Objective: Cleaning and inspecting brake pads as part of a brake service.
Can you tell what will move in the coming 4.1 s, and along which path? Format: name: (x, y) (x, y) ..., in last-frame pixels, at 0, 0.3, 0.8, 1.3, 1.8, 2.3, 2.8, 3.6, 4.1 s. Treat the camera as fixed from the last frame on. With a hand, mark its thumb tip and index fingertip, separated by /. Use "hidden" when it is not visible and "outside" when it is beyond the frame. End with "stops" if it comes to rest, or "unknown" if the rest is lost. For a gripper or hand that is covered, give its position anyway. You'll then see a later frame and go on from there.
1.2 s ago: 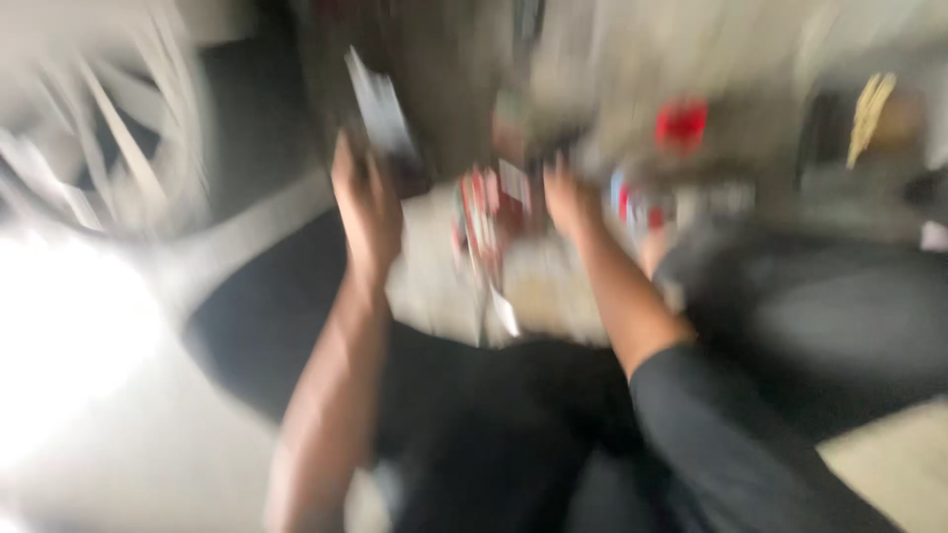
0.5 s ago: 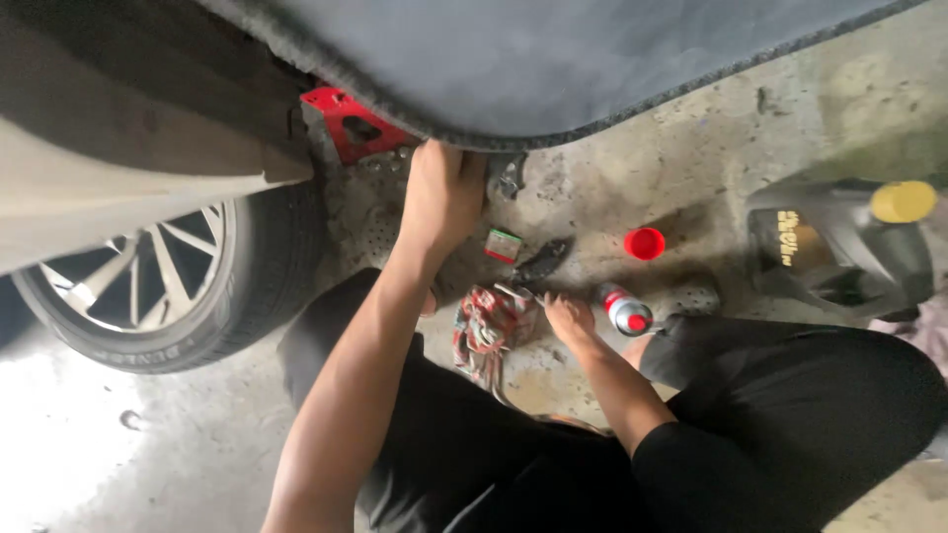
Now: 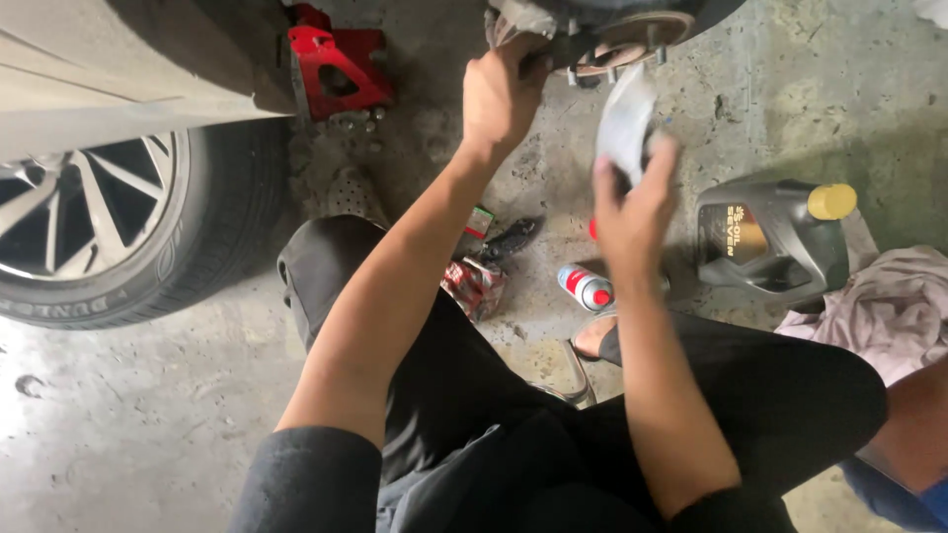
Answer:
light gray brake pad: (627, 126) (595, 70) (589, 60) (591, 64) (596, 69) (597, 70) (588, 79) (582, 70) (584, 80)
left hand: (547, 59)/(548, 42) (547, 54)/(553, 38) (549, 56)/(557, 42) (546, 55)/(545, 48) (551, 49)/(537, 53) (551, 56)/(540, 64) (546, 62)/(535, 73) (548, 47)/(536, 49) (545, 64)/(529, 73)
right hand: (606, 159)/(633, 140) (594, 82)/(624, 43) (591, 73)/(615, 39) (593, 73)/(610, 37) (594, 73)/(608, 37) (593, 58)/(606, 34) (588, 74)/(603, 44) (586, 84)/(601, 44) (586, 83)/(604, 47)

